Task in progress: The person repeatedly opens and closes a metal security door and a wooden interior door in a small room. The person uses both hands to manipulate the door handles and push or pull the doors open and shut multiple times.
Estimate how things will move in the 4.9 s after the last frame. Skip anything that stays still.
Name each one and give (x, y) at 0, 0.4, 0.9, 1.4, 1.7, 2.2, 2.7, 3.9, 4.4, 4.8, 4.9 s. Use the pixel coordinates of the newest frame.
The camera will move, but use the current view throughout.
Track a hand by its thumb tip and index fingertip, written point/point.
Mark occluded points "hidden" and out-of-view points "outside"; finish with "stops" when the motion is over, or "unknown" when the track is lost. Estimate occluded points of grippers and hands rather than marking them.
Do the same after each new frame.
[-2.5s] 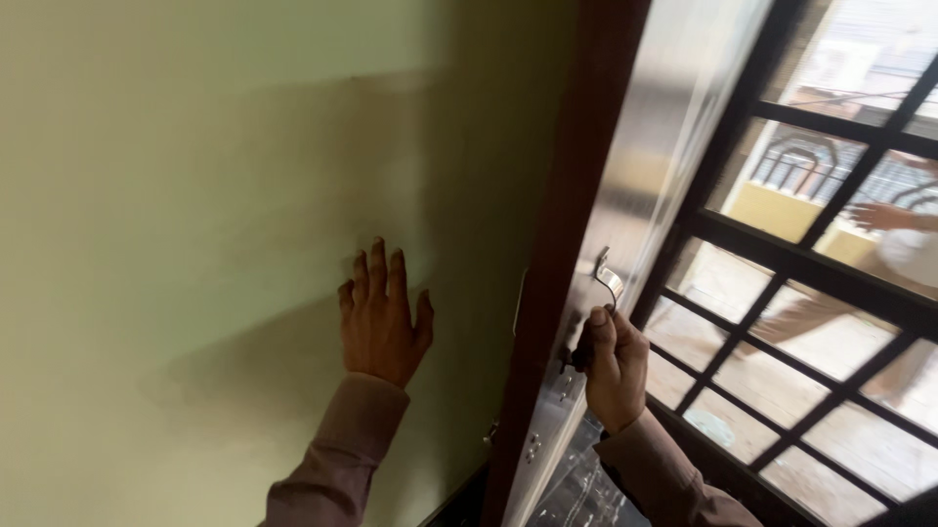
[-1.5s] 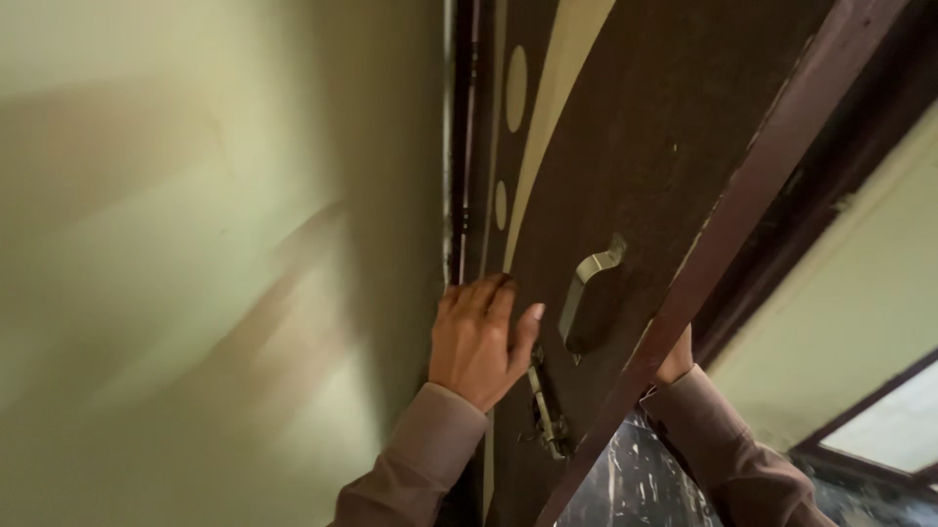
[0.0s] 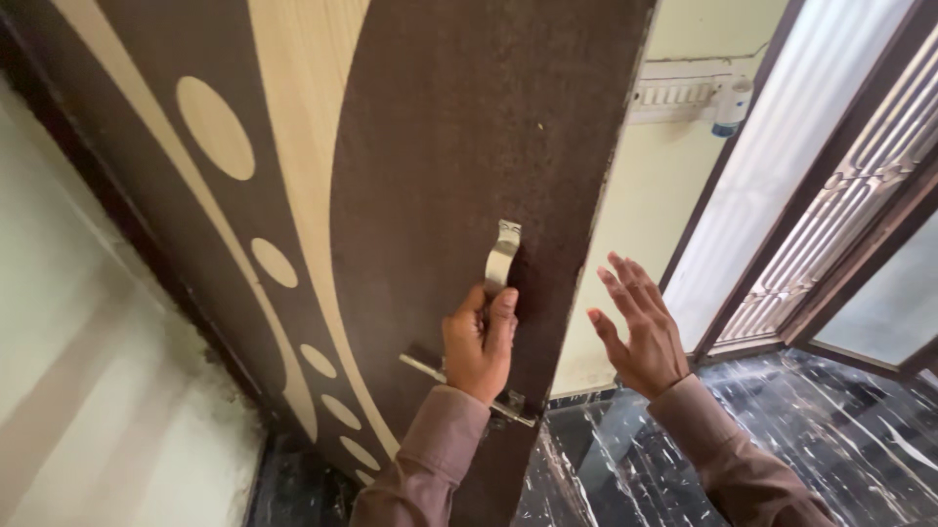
brown wooden door with beige pattern: (381, 234) (402, 215) (430, 184) (446, 152) (453, 149) (461, 137) (491, 119) (492, 119) (492, 118) (488, 128) (492, 129)
left hand: (513, 293)/(515, 311) (531, 252)/(530, 269) (547, 222)/(539, 237) (570, 216)/(562, 222) (571, 206)/(562, 216) (571, 193)/(561, 198) (580, 178)/(570, 180) (570, 165)/(563, 175) stops
right hand: (591, 309)/(602, 265) (614, 311)/(637, 262) (614, 294)/(640, 245) (619, 269)/(648, 223) (618, 257)/(641, 214) (617, 210)/(639, 172) (624, 167)/(656, 128) (617, 173)/(656, 139) (617, 173)/(652, 141) stops

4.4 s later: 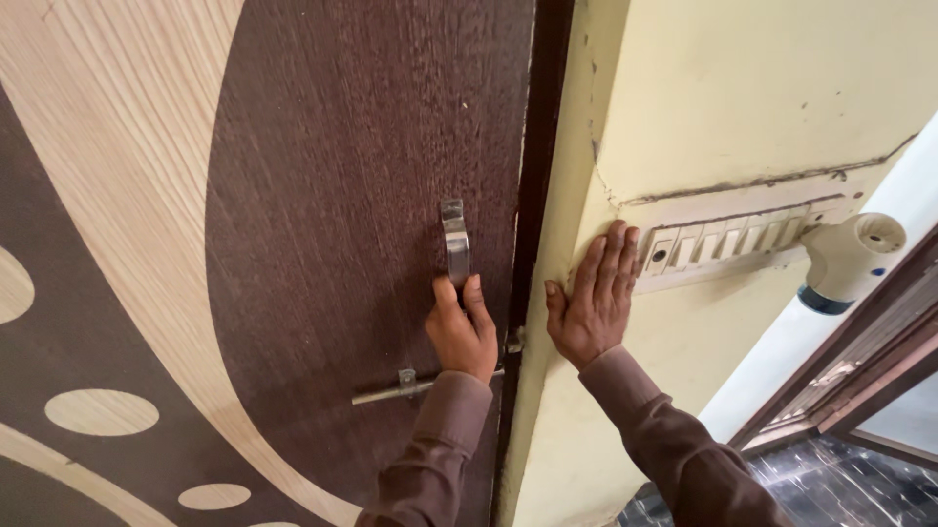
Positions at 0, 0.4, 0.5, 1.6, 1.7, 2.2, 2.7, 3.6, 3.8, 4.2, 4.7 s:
brown wooden door with beige pattern: (264, 263) (270, 272) (274, 280) (405, 348) (405, 348) (405, 348) (405, 348) hidden hidden hidden hidden
left hand: (473, 277)/(463, 285) (471, 282)/(463, 292) (474, 283)/(466, 292) (650, 501)/(633, 440) outside/(674, 462) outside outside outside outside outside outside
right hand: (552, 279)/(602, 236) (549, 283)/(597, 238) (552, 287)/(597, 238) (709, 512)/(744, 461) outside/(790, 495) outside outside outside outside outside outside

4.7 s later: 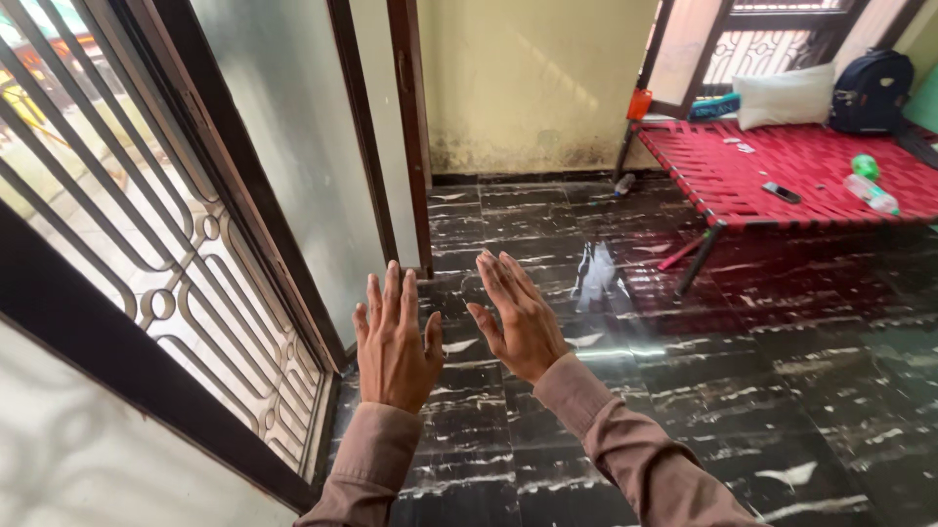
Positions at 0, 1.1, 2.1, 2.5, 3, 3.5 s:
left hand: (434, 315)/(407, 273) (438, 263)/(411, 229) (414, 192)/(392, 163) (401, 175)/(379, 152) (383, 168)/(359, 151) (366, 173)/(341, 156)
right hand: (471, 306)/(483, 257) (480, 247)/(488, 203) (445, 180)/(448, 147) (424, 159)/(422, 132) (389, 142)/(383, 126) (370, 130)/(361, 123)

